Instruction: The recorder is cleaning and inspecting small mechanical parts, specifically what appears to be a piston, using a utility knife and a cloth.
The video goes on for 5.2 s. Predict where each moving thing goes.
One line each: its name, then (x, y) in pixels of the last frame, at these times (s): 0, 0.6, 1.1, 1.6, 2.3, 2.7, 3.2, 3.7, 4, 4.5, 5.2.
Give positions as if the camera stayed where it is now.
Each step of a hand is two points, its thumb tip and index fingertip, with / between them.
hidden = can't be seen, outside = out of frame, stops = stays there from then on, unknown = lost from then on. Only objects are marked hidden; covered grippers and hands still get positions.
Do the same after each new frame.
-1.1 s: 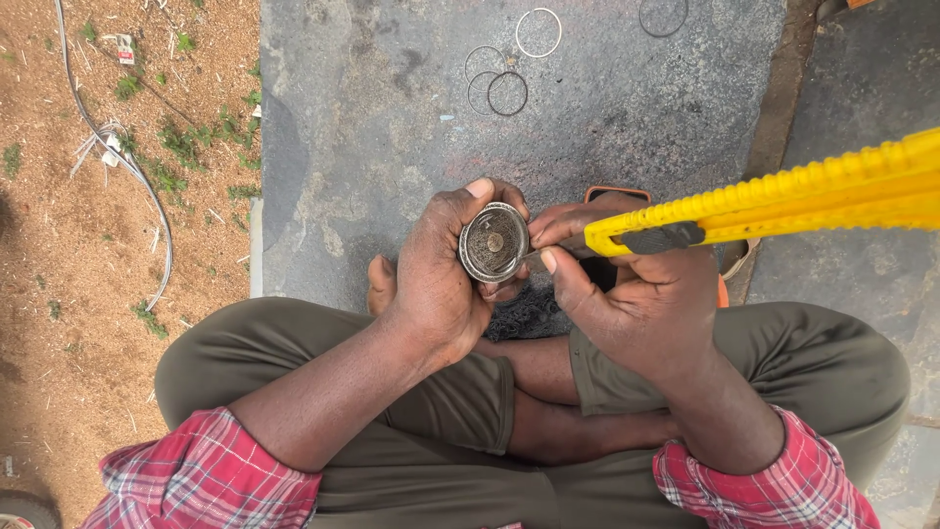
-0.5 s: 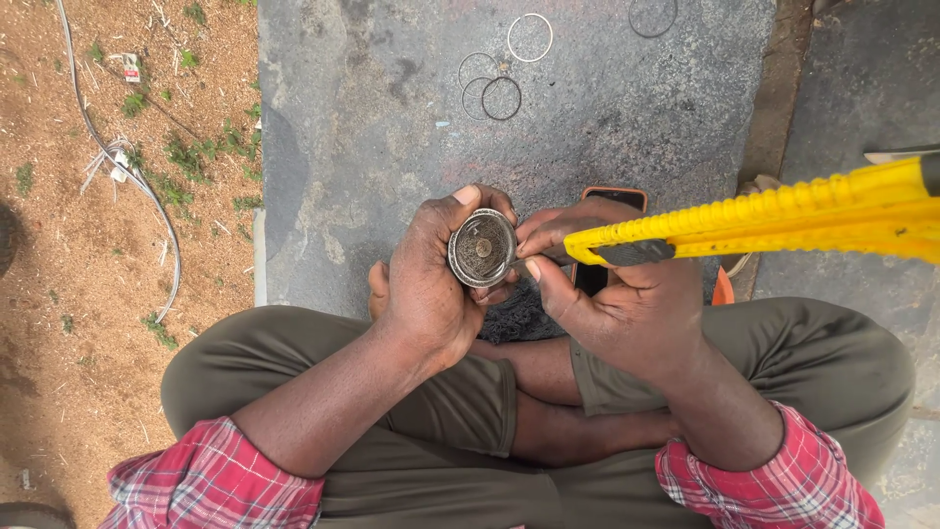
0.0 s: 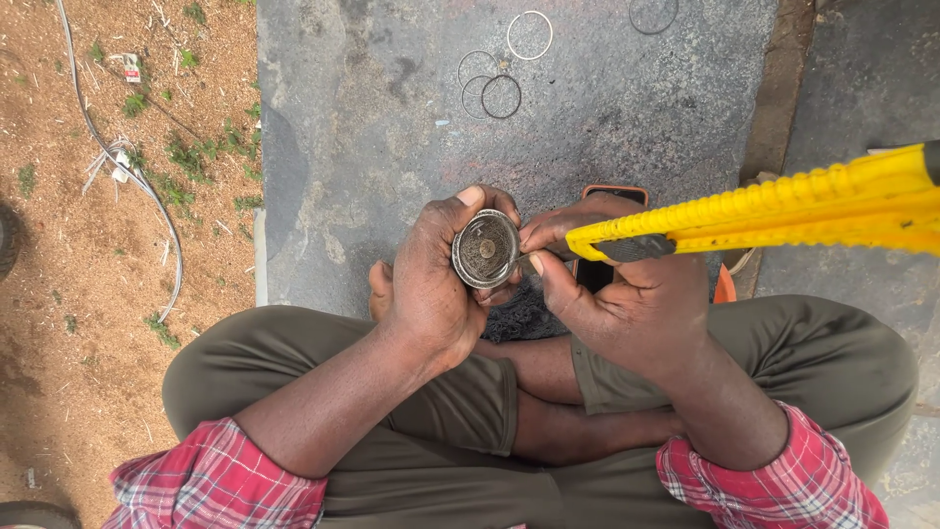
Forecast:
round metal piston: (485, 248) (486, 245) (492, 237) (481, 243) (468, 240) (467, 244) (465, 248) (470, 244) stops
yellow utility knife: (742, 220) (732, 203) (734, 178) (673, 214) (666, 213) (675, 212) (673, 194) (679, 176) (681, 180) (666, 189) (664, 182)
left hand: (462, 193)/(505, 221) (463, 193)/(505, 221) (463, 190)/(508, 208) (457, 196)/(501, 210) (445, 194)/(490, 208) stops
right hand: (535, 263)/(534, 245) (537, 251)/(533, 233) (542, 238)/(537, 225) (523, 242)/(526, 227) (512, 252)/(509, 236) (517, 246)/(515, 231) (518, 251)/(513, 240) (516, 249)/(517, 240) (526, 242)/(524, 230) (513, 257)/(511, 245) (515, 254)/(509, 244)

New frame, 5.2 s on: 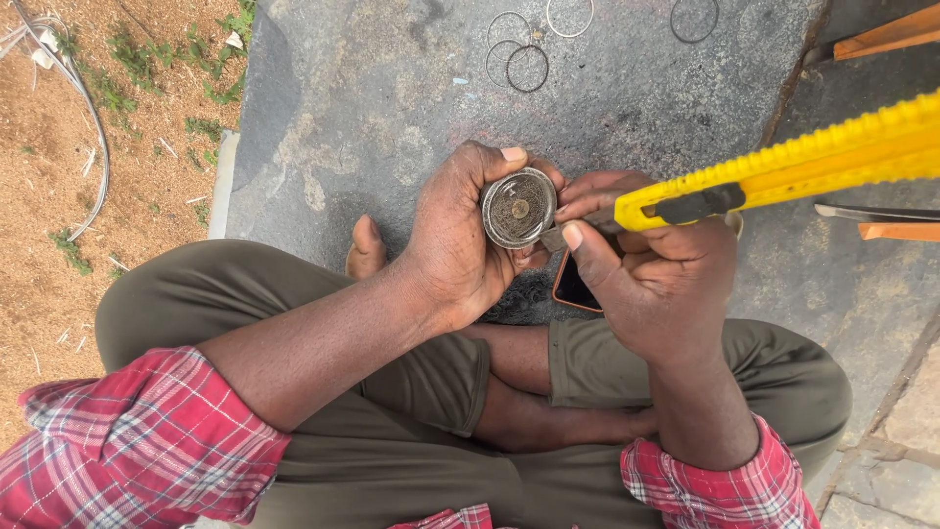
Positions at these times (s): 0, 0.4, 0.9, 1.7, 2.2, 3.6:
yellow utility knife: (764, 178) (771, 189) (761, 185) (776, 172) (785, 158) (787, 175)
right hand: (573, 228)/(572, 215) (589, 210)/(587, 200) (569, 227)/(567, 214) (561, 229)/(563, 213) (564, 222)/(565, 209) (578, 221)/(577, 220)

